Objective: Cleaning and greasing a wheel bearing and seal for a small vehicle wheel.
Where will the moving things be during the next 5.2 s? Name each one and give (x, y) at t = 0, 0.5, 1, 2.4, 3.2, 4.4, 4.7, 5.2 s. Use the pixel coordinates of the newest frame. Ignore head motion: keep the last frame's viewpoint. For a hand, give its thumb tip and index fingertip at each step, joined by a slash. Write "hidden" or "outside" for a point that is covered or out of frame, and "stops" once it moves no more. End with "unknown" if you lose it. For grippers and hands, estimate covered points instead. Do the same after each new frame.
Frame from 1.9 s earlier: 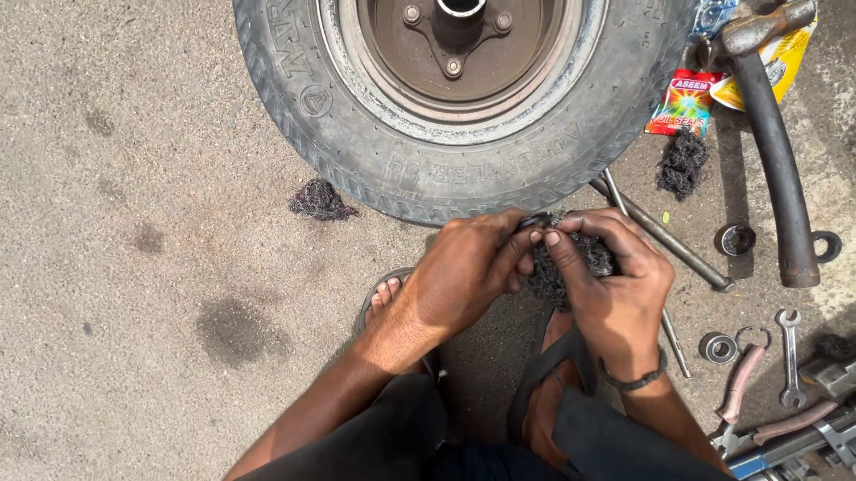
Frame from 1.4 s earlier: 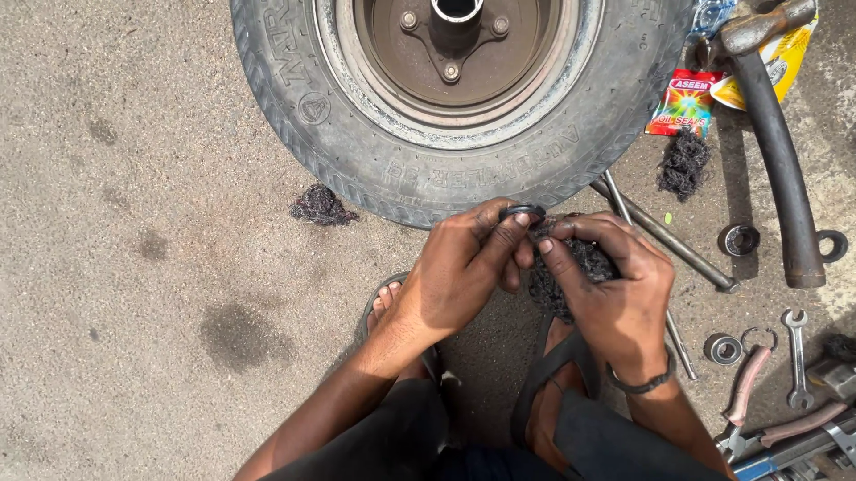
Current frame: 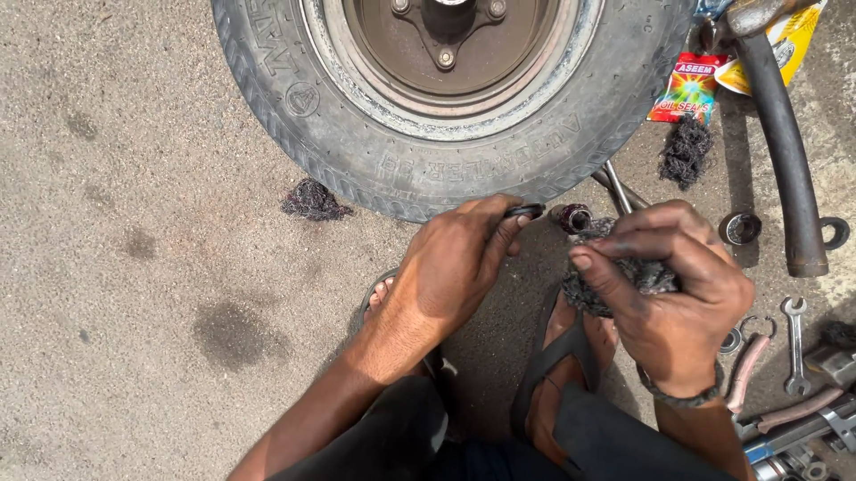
large grey wad of cotton waste: (613, 274) (594, 277) (611, 280) (774, 271) (644, 315) (591, 233) (567, 292) (594, 281)
black rubber seal ring: (524, 211) (558, 222) (529, 196) (533, 224) hidden hidden (533, 198) (410, 189)
left hand: (520, 230)/(526, 213) (547, 251)/(561, 180) (509, 197)/(549, 168) (522, 207)/(555, 228) (559, 241)/(573, 208) (515, 206)/(551, 208) (521, 208)/(543, 195) (411, 242)/(404, 220)
right hand: (576, 247)/(601, 240) (552, 259)/(574, 242) (632, 233)/(637, 239) (801, 264)/(776, 221) (641, 261)/(590, 270) (604, 250)/(627, 216) (582, 268)/(570, 231) (603, 281)/(593, 254)

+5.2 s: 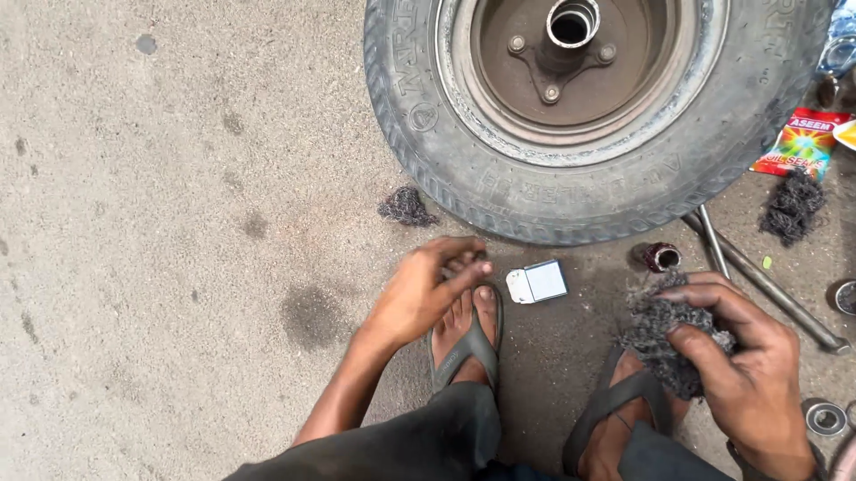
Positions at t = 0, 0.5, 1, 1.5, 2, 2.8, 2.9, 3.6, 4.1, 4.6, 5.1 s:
large grey wad of cotton waste: (669, 334) (679, 352) (593, 364) (571, 318) (588, 321) (596, 344) (595, 346) (600, 348) hidden hidden hidden
black rubber seal ring: (496, 219) (418, 203) (420, 196) stops
steel spacer sleeve: (663, 258) (663, 258) (663, 258) (663, 258) (673, 260) (637, 288) (634, 291) (647, 300) (637, 304) (639, 311) (640, 314)
seal ring coated in red grease: (651, 255) (651, 255) (651, 255) (651, 255) (666, 262) (669, 300) (667, 303) (676, 311) (664, 309) (669, 315) (671, 319)
left hand: (490, 267)/(483, 246) (434, 227)/(402, 177) (600, 369)/(603, 305) (600, 313)/(576, 302) (613, 323)/(606, 304) (640, 319)/(654, 308) (638, 318)/(654, 307) (640, 312)/(662, 308) (660, 364)/(653, 316) (671, 378)/(648, 326) (672, 382)/(652, 329)
right hand: (678, 336)/(670, 308) (673, 354)/(678, 326) (645, 371)/(626, 331) (644, 292)/(684, 245) (674, 299)/(700, 272) (678, 351)/(700, 307) (678, 352)/(699, 309) (692, 359)/(720, 318) (680, 357)/(704, 317) (695, 365)/(712, 327) (699, 371)/(715, 331)

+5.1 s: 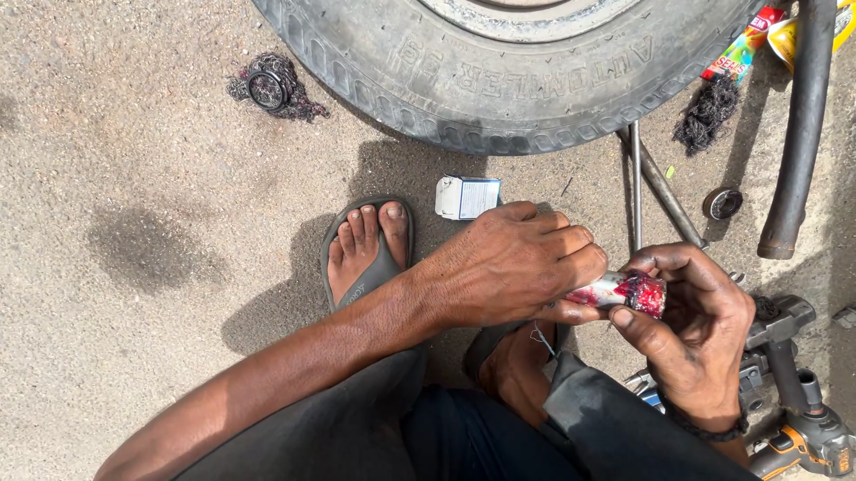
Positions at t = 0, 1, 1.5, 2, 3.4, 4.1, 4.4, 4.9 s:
large grey wad of cotton waste: hidden hidden hidden hidden hidden hidden (472, 221) (502, 243)
steel spacer sleeve: (610, 290) (596, 305) (598, 302) (605, 305) (553, 231) (696, 145) stops
seal ring coated in red grease: (643, 295) (620, 319) (624, 316) (632, 322) (648, 266) (629, 233) (602, 233) (593, 229)
left hand: (595, 328)/(576, 269) (571, 332)/(580, 278) (576, 330)/(585, 274) (581, 332)/(591, 279) (527, 256)/(505, 229) (481, 220)/(455, 196) (481, 246)/(471, 177) (528, 241)/(485, 225)
right hand: (615, 309)/(633, 267) (649, 320)/(612, 291) (651, 316)/(618, 289) (654, 319)/(630, 290) (652, 265)/(661, 237) (624, 230)/(644, 208) (597, 233)/(608, 208) (591, 228)/(603, 202)

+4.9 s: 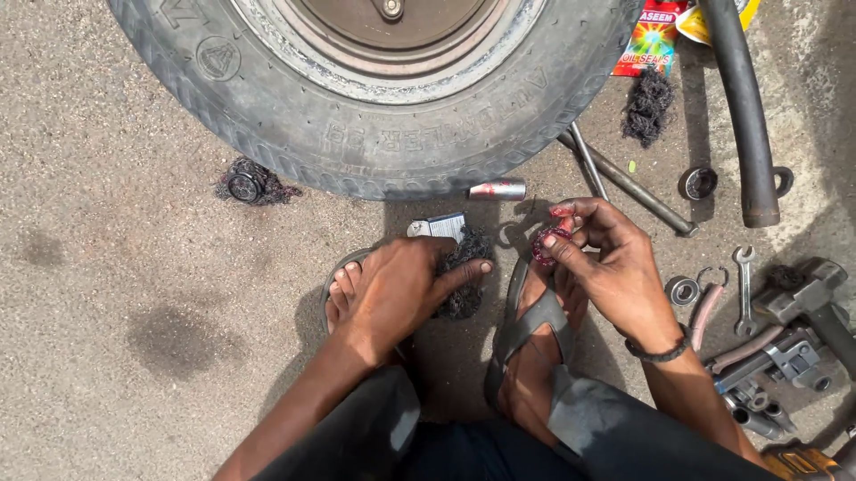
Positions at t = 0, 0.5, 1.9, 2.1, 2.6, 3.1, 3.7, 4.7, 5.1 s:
large grey wad of cotton waste: (463, 274) (509, 251) hidden hidden hidden hidden hidden (501, 225) (491, 227)
seal ring coated in red grease: (550, 244) (564, 234) (531, 206) (526, 204) (515, 204) (509, 204) (518, 211) (532, 220) (516, 209)
left hand: (481, 268)/(449, 260) (558, 265)/(546, 232) (526, 230)/(526, 221) (526, 230)/(526, 219) (508, 224)/(506, 217) (504, 216)/(502, 176) (512, 229)/(518, 181) (528, 254)/(529, 184) (520, 245)/(514, 174)
right hand: (548, 244)/(555, 218) (563, 236)/(574, 198) (533, 285)/(544, 189) (546, 300)/(536, 193) (624, 269)/(567, 205) (571, 298)/(535, 214) (673, 241)/(526, 221) (684, 236)/(532, 234) (682, 251)/(528, 228)

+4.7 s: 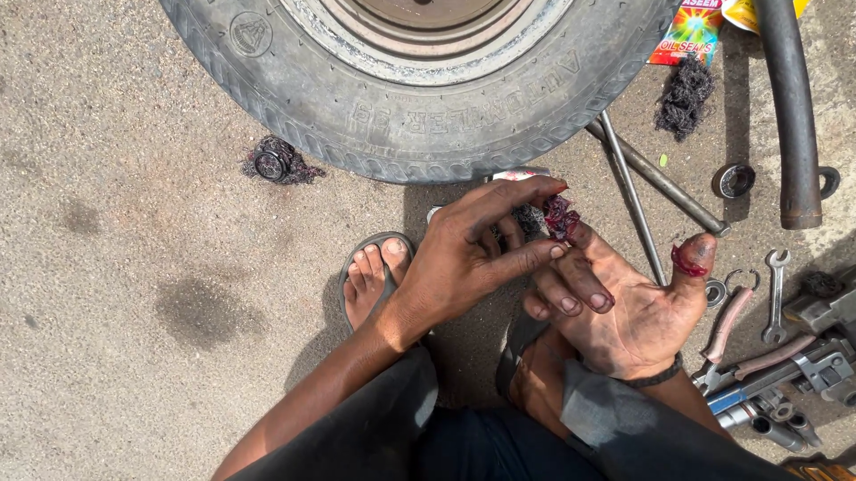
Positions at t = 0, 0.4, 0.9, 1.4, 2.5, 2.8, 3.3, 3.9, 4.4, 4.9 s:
large grey wad of cotton waste: (527, 223) (515, 225) (524, 240) (513, 233) (524, 232) (521, 233) stops
seal ring coated in red grease: (558, 219) (543, 208) (559, 227) (540, 218) (546, 222) stops
small dark wad of cotton waste: (683, 96) (683, 96) (683, 96) (683, 96) (688, 103) (688, 109) (686, 109) (683, 111) (686, 114) (666, 111)
left hand: (553, 254)/(557, 182) (545, 244)/(543, 172) (549, 261)/(551, 196) (543, 256)/(536, 186) (541, 259)/(540, 195) (545, 257)/(544, 194) (546, 252)/(543, 188) stops
right hand: (719, 240)/(557, 234) (717, 256)/(554, 227) (673, 278)/(572, 205) (719, 275)/(573, 243) (691, 127)/(700, 121) (675, 133)/(717, 124) (688, 124)/(699, 116) (674, 137)/(717, 126) (691, 147)/(703, 141) (721, 115)/(713, 126)

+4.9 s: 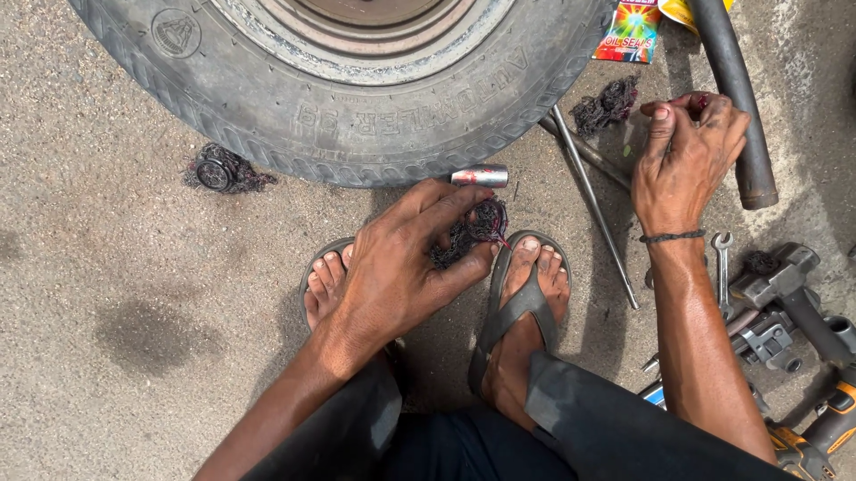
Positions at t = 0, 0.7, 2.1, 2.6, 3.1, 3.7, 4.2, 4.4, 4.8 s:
large grey wad of cotton waste: (455, 242) (452, 241) (454, 245) (454, 245) (430, 246) (540, 336) (514, 324) (505, 317) (481, 312)
seal ring coated in red grease: (490, 219) (486, 217) (416, 255) (416, 374) (369, 230) (432, 222) (448, 224) (446, 222) (430, 217)
small dark wad of cotton waste: (605, 106) (611, 112) (536, 204) (214, 213) stops
left hand: (488, 256)/(484, 188) (485, 255)/(481, 186) (411, 281)/(410, 227) (404, 436)/(433, 320) (355, 245)/(386, 217) (417, 240)/(435, 211) (430, 234)/(449, 222) (425, 231)/(446, 218) (410, 228)/(426, 213)
right hand: (654, 108)/(649, 119) (615, 121)/(626, 107) (550, 229)/(554, 202) (327, 296)/(273, 232) (464, 240)/(448, 207) (545, 306)/(477, 200) (505, 306)/(457, 201) (498, 300)/(451, 204) (486, 291)/(435, 212)

